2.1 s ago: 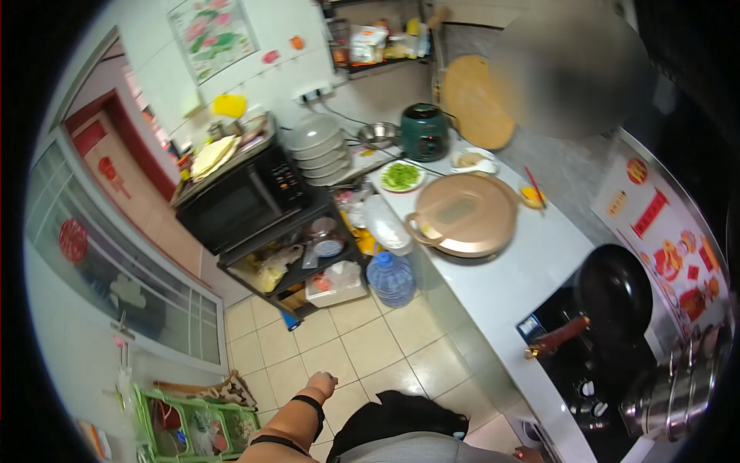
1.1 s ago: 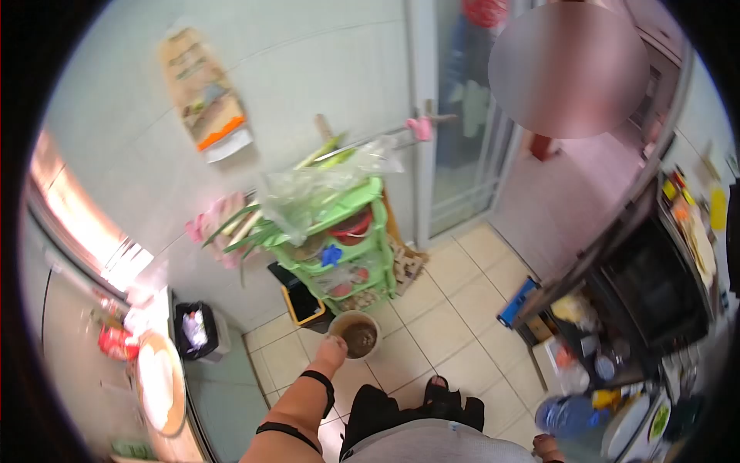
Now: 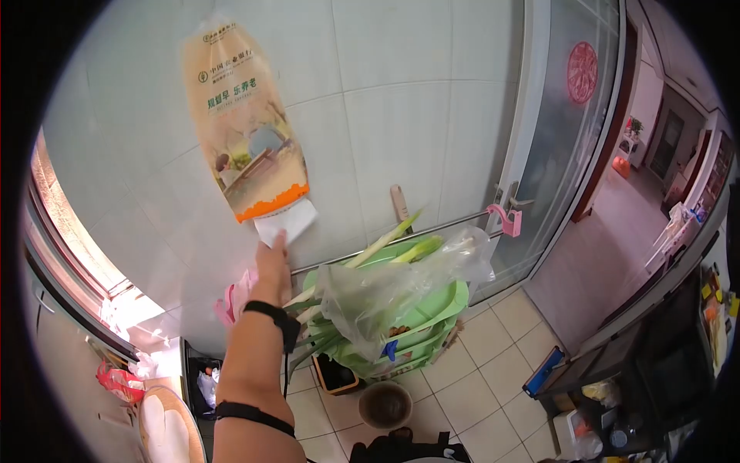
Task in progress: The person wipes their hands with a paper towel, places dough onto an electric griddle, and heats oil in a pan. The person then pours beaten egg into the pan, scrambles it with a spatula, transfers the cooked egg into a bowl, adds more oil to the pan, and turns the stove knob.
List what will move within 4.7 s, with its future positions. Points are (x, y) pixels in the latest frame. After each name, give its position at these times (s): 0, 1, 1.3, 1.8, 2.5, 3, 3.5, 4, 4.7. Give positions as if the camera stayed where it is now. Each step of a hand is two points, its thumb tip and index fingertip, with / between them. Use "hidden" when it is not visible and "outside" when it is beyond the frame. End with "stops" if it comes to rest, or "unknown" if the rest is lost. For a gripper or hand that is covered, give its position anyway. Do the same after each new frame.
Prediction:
white paper towel: (286, 222) outside outside outside (270, 462) outside (251, 461) (270, 460) outside
left hand: (288, 241)/(280, 243) outside outside (342, 451)/(351, 443) (267, 432)/(289, 433) (291, 451)/(309, 445) (255, 420)/(275, 420) outside/(286, 451) outside
right hand: outside/(540, 462) outside/(458, 454) outside outside/(331, 453) outside/(293, 448) outside/(277, 455) outside/(251, 440) (286, 438)/(276, 435) (299, 406)/(303, 385)

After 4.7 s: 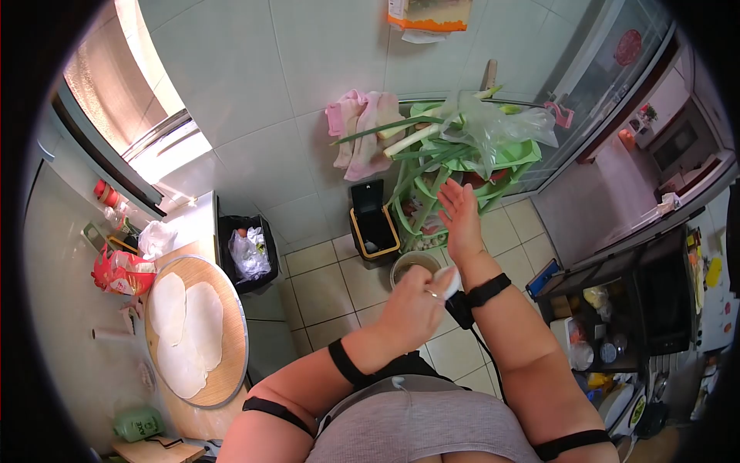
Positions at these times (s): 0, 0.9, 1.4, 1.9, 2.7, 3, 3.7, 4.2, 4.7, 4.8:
white paper towel: (447, 281) (414, 303) (454, 307) (462, 330) (441, 290) (483, 310) (470, 326) (437, 337) (486, 343) (472, 347)
left hand: (438, 295)/(444, 276) (412, 310)/(417, 300) (450, 322)/(459, 290) (458, 348)/(459, 329) (433, 309)/(440, 296) (481, 316)/(466, 316) (455, 325)/(471, 323) (427, 344)/(442, 341) (468, 350)/(487, 338) (464, 355)/(482, 342)
right hand: (469, 185)/(448, 180) (528, 176)/(490, 161) (489, 196)/(474, 179) (507, 194)/(491, 184) (512, 193)/(492, 181) (508, 193)/(490, 181) (501, 198)/(481, 194) (523, 191)/(497, 184) (527, 185)/(502, 179) (531, 185)/(507, 178)

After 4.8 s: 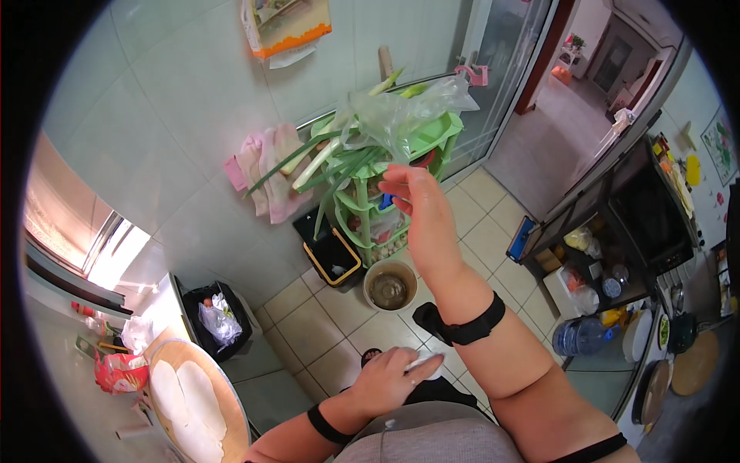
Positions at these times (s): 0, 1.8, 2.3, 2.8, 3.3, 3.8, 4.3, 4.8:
left hand: (422, 373)/(435, 356) (214, 327)/(212, 329) (371, 325)/(367, 326) (510, 351)/(500, 347) (574, 348)/(567, 348) (623, 389)/(620, 391) (659, 407)/(659, 408) (672, 373)/(673, 373)
right hand: (416, 175)/(389, 178) (452, 325)/(447, 317) (515, 425)/(515, 421) outside outside outside unknown

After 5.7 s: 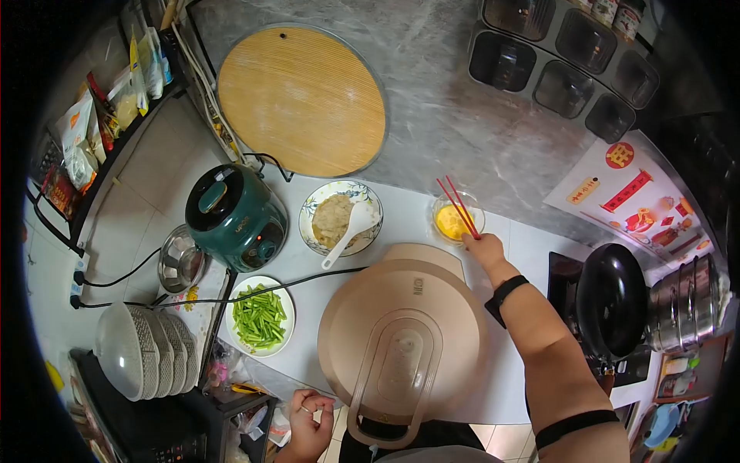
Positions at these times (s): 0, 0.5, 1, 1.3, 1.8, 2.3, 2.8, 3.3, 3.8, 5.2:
small glass bowl of beaten egg: (456, 219) (468, 238) (512, 324) (520, 371) (530, 383) stops
pair of red chopsticks: (459, 208) (485, 225) (529, 313) (539, 360) (536, 379) (535, 375) (537, 384) stops
rose-gold electric griddle lid: (402, 341) (402, 341) (402, 341) (402, 341) (402, 341) (406, 348) (454, 227) (459, 211) (462, 214) (454, 244)
flat round dough sheet: hidden hidden hidden hidden hidden hidden (407, 361) (401, 349) (398, 349) (409, 365)
left hand: (326, 405)/(327, 402) (332, 417)/(334, 415) (362, 429)/(365, 428) (395, 455)/(399, 455) outside (367, 452)/(378, 444) (484, 208)/(478, 166) (484, 148)/(472, 113) (482, 152)/(469, 122) (471, 249)/(471, 194)
right hand: (465, 237)/(472, 247) (488, 253)/(488, 268) (524, 344)/(520, 354) (535, 389)/(530, 395) (540, 409)/(547, 402) (536, 406)/(555, 390) (479, 395)/(486, 387) (453, 347)/(460, 342) (454, 343)/(462, 337) (436, 435)/(438, 429)

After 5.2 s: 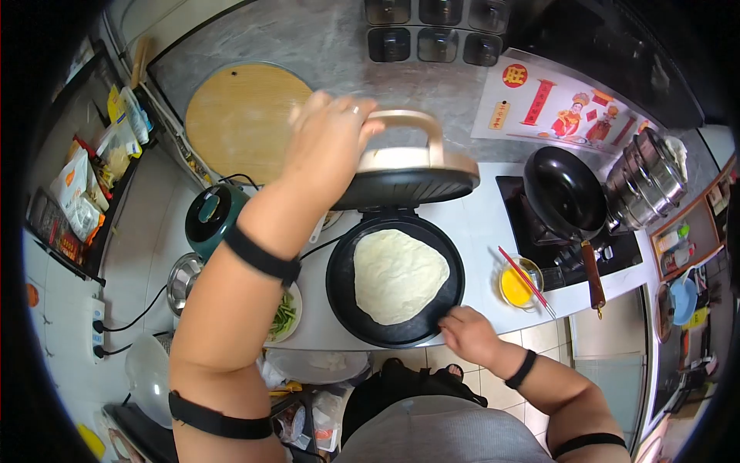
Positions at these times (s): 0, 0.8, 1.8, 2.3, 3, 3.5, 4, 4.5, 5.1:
rose-gold electric griddle lid: (399, 176) (401, 277) hidden hidden hidden hidden hidden hidden hidden
left hand: (378, 127)/(371, 107) (403, 371)/(405, 366) (684, 278)/(686, 274) unknown
right hand: (447, 333)/(446, 326) (572, 373)/(569, 374) (643, 360)/(638, 364) unknown

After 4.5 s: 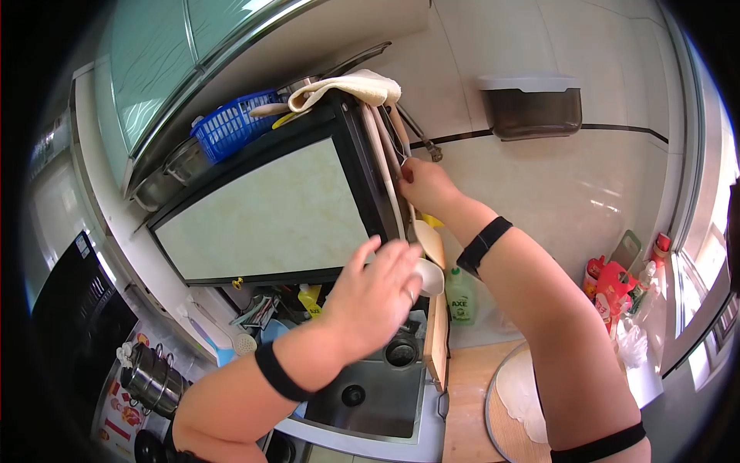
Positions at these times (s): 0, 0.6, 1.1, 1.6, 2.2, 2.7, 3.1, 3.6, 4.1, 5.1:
cream spatula: (424, 234) (479, 200) (481, 346) (276, 460) outside (138, 438) (133, 446) (135, 452) stops
left hand: (407, 287)/(412, 274) (392, 412)/(407, 396) (369, 442)/(372, 432) outside outside outside unknown
right hand: (399, 182)/(404, 176) (449, 141)/(450, 136) (524, 274)/(514, 273) (277, 462)/(269, 457) outside (171, 450)/(165, 446) (141, 437)/(136, 434) (142, 449)/(139, 447) (147, 453)/(145, 451) (145, 313)/(144, 305)

